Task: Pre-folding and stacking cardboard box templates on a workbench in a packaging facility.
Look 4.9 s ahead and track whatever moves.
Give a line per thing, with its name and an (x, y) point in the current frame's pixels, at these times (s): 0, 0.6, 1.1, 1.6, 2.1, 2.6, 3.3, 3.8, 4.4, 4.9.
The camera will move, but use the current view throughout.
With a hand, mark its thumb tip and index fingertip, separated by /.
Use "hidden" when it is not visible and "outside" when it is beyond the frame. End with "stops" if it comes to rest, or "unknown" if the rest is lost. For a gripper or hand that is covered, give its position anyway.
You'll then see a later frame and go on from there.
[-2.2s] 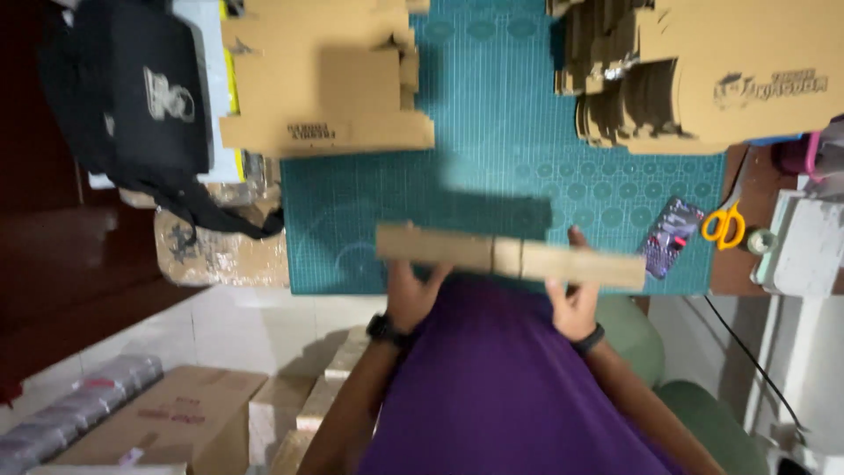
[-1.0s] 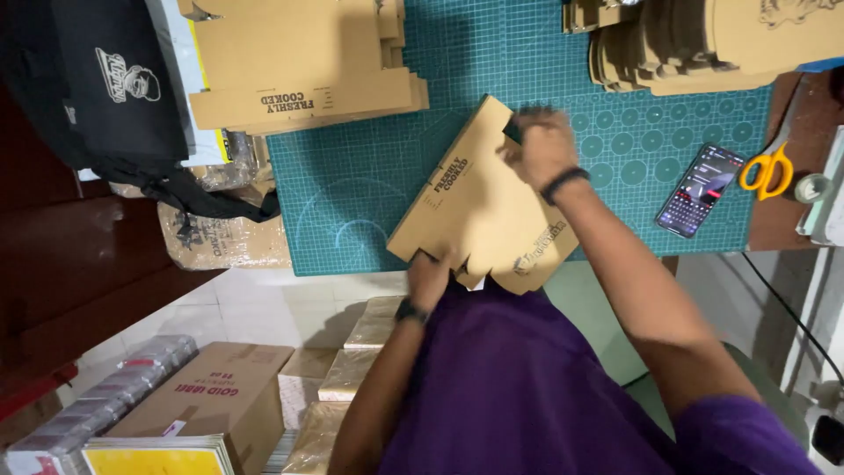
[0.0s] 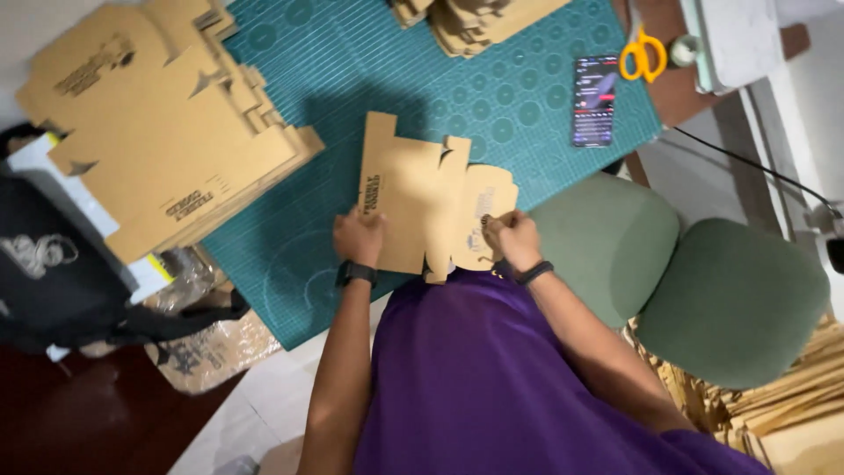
stack of flat cardboard box templates: (433, 201) (430, 208) (432, 243) (404, 263) (390, 315) (377, 316) (404, 306) (427, 356) (441, 385) (435, 396)
left hand: (383, 216)/(360, 207) (380, 218)/(352, 207) (359, 210)/(359, 203) (327, 265)/(327, 244) (295, 331)/(305, 289) (291, 319)/(321, 282) (296, 302)/(300, 278) (392, 270)/(372, 292) (344, 281)/(352, 302) (314, 291)/(331, 298)
right hand: (490, 220)/(502, 217) (494, 217)/(495, 213) (494, 254)/(482, 224) (514, 266)/(485, 222) (502, 264)/(455, 243) (492, 289)/(452, 261) (467, 341)/(428, 286) (489, 355)/(460, 300) (579, 432)/(472, 323) (562, 448)/(465, 371)

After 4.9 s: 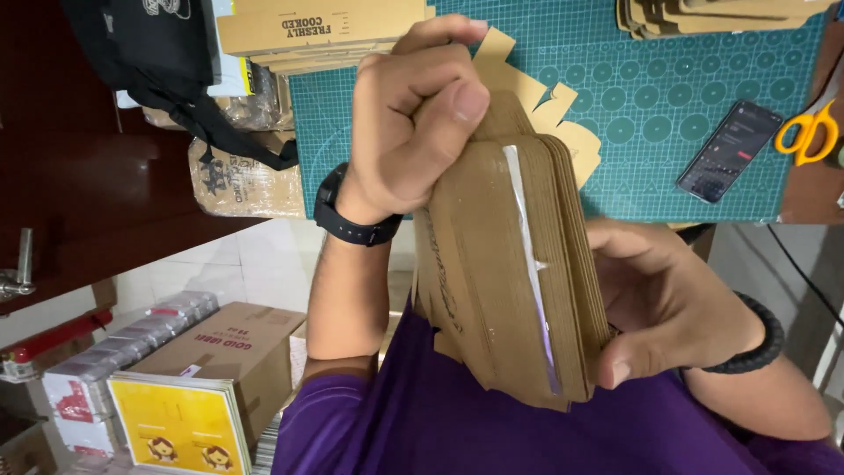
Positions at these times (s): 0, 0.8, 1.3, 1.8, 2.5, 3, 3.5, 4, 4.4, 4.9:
stack of flat cardboard box templates: (508, 264) (500, 242) (527, 249) (534, 259) (527, 256) (531, 260) (524, 257) (526, 257) (522, 256) (524, 249)
left hand: (472, 83)/(450, 129) (423, 93)/(436, 28) (441, 88)/(462, 53) (474, 89)/(514, 64) (490, 85)/(537, 59) (481, 88)/(514, 71) (465, 87)/(500, 68) (470, 88)/(429, 146) (457, 90)/(412, 147) (456, 84)/(410, 141)
right hand: (609, 374)/(545, 261) (619, 281)/(548, 277) (602, 399)/(577, 297) (598, 394)/(581, 302) (594, 426)/(596, 310) (602, 423)/(598, 319) (620, 332)/(611, 327) (588, 427)/(601, 345) (592, 415)/(599, 342) (591, 405)/(597, 339)

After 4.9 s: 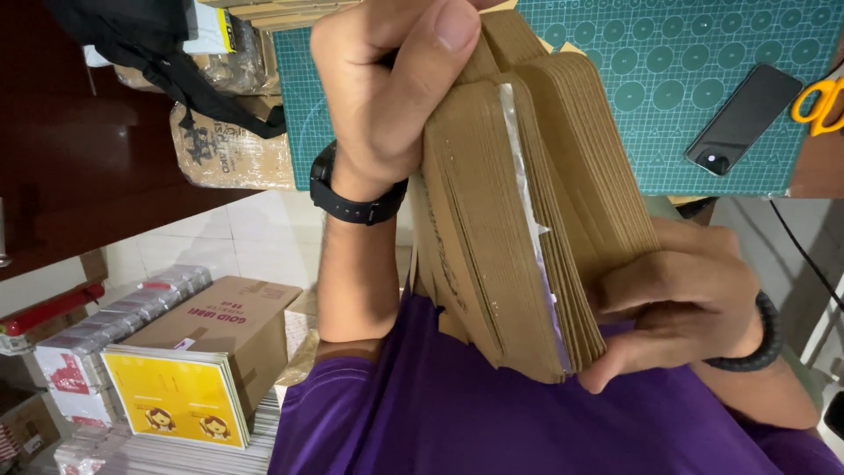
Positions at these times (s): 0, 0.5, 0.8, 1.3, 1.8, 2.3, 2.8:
left hand: (456, 11)/(402, 87) (439, 9)/(397, 85) (463, 3)/(410, 87) (454, 13)/(395, 88) (449, 15)/(382, 86) (457, 11)/(393, 88) (458, 11)/(398, 91)
right hand: (596, 383)/(605, 313) (625, 305)/(604, 255) (581, 397)/(616, 311) (587, 386)/(611, 316) (577, 403)/(599, 317) (563, 392)/(608, 322) (571, 380)/(613, 318)

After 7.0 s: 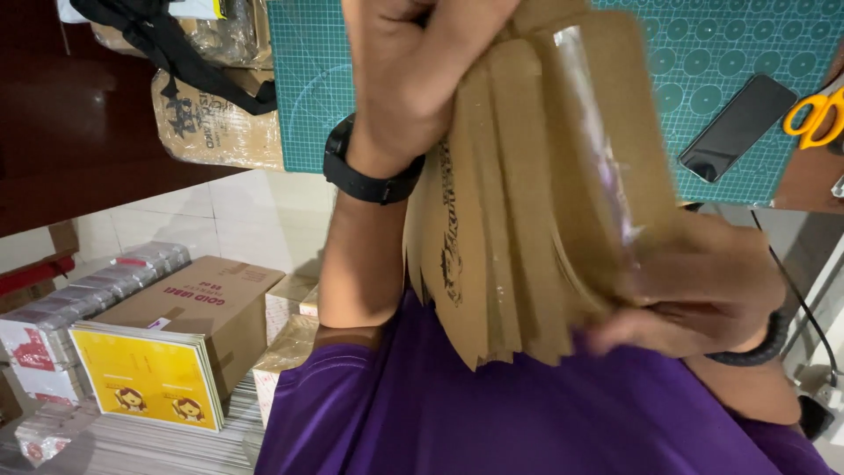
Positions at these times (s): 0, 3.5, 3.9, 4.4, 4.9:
stack of flat cardboard box templates: (534, 195) (531, 185) (541, 182) (515, 165) (447, 166)
left hand: outside/(440, 50) outside/(466, 56) outside outside outside
right hand: (603, 324)/(641, 255) (608, 266)/(612, 258) (611, 216)/(727, 134) (575, 198)/(566, 147) (499, 184)/(492, 169)

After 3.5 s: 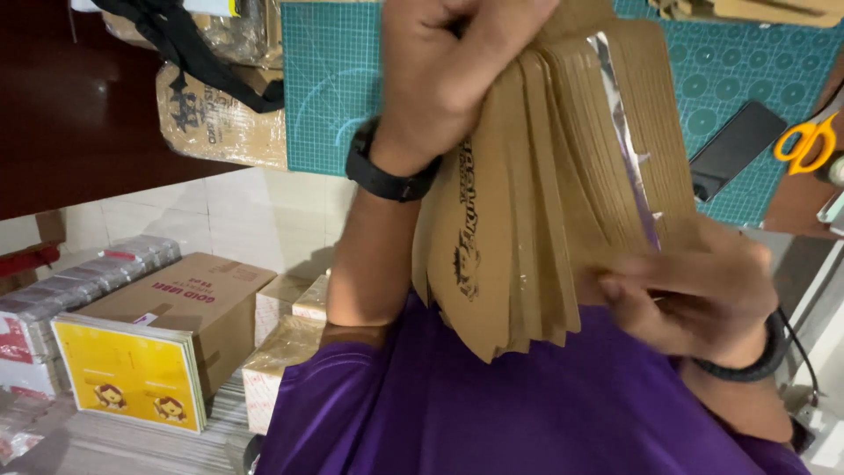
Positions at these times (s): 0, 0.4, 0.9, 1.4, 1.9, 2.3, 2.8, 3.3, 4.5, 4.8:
stack of flat cardboard box templates: (547, 191) (552, 191) (526, 175) (462, 171) (274, 194) (218, 272) (178, 237) (42, 119) (535, 115) (515, 108)
bunch of cardboard box templates with tape strip: hidden hidden hidden hidden (409, 129) outside outside outside stops
left hand: outside/(495, 66) outside outside outside/(505, 5) (224, 105)/(239, 98) (7, 232)/(27, 251) (95, 226)/(88, 240) (116, 149)/(182, 173) (462, 111)/(450, 85) (439, 130)/(416, 105)
right hand: (614, 275)/(618, 267) (618, 227)/(732, 154) (582, 209)/(574, 160) (513, 190)/(506, 176) (517, 165)/(521, 86) (404, 34)/outside outside (299, 269)/(297, 172) (567, 154)/(571, 158) (599, 151)/(637, 138)

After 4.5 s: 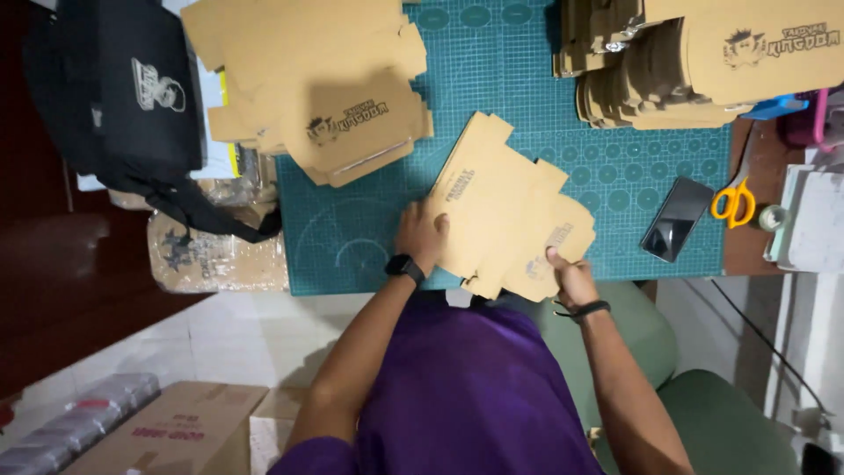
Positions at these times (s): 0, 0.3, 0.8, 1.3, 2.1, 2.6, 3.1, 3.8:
stack of flat cardboard box templates: (508, 211) (490, 209) (469, 215) (493, 210) (521, 196) (520, 213) (523, 242) (519, 248)
left hand: (443, 216)/(428, 196) (427, 238)/(403, 219) (450, 251)/(429, 256) (460, 243)/(460, 254) (449, 225)/(400, 198) (442, 251)/(411, 224) (451, 264)/(415, 235) (545, 265)/(517, 258)
right hand: (543, 240)/(546, 240) (570, 233)/(599, 218) (470, 164)/(483, 150) (522, 160)/(524, 127) (572, 200)/(601, 164) (580, 224)/(614, 188) (589, 247)/(594, 216) (564, 242)/(586, 205)

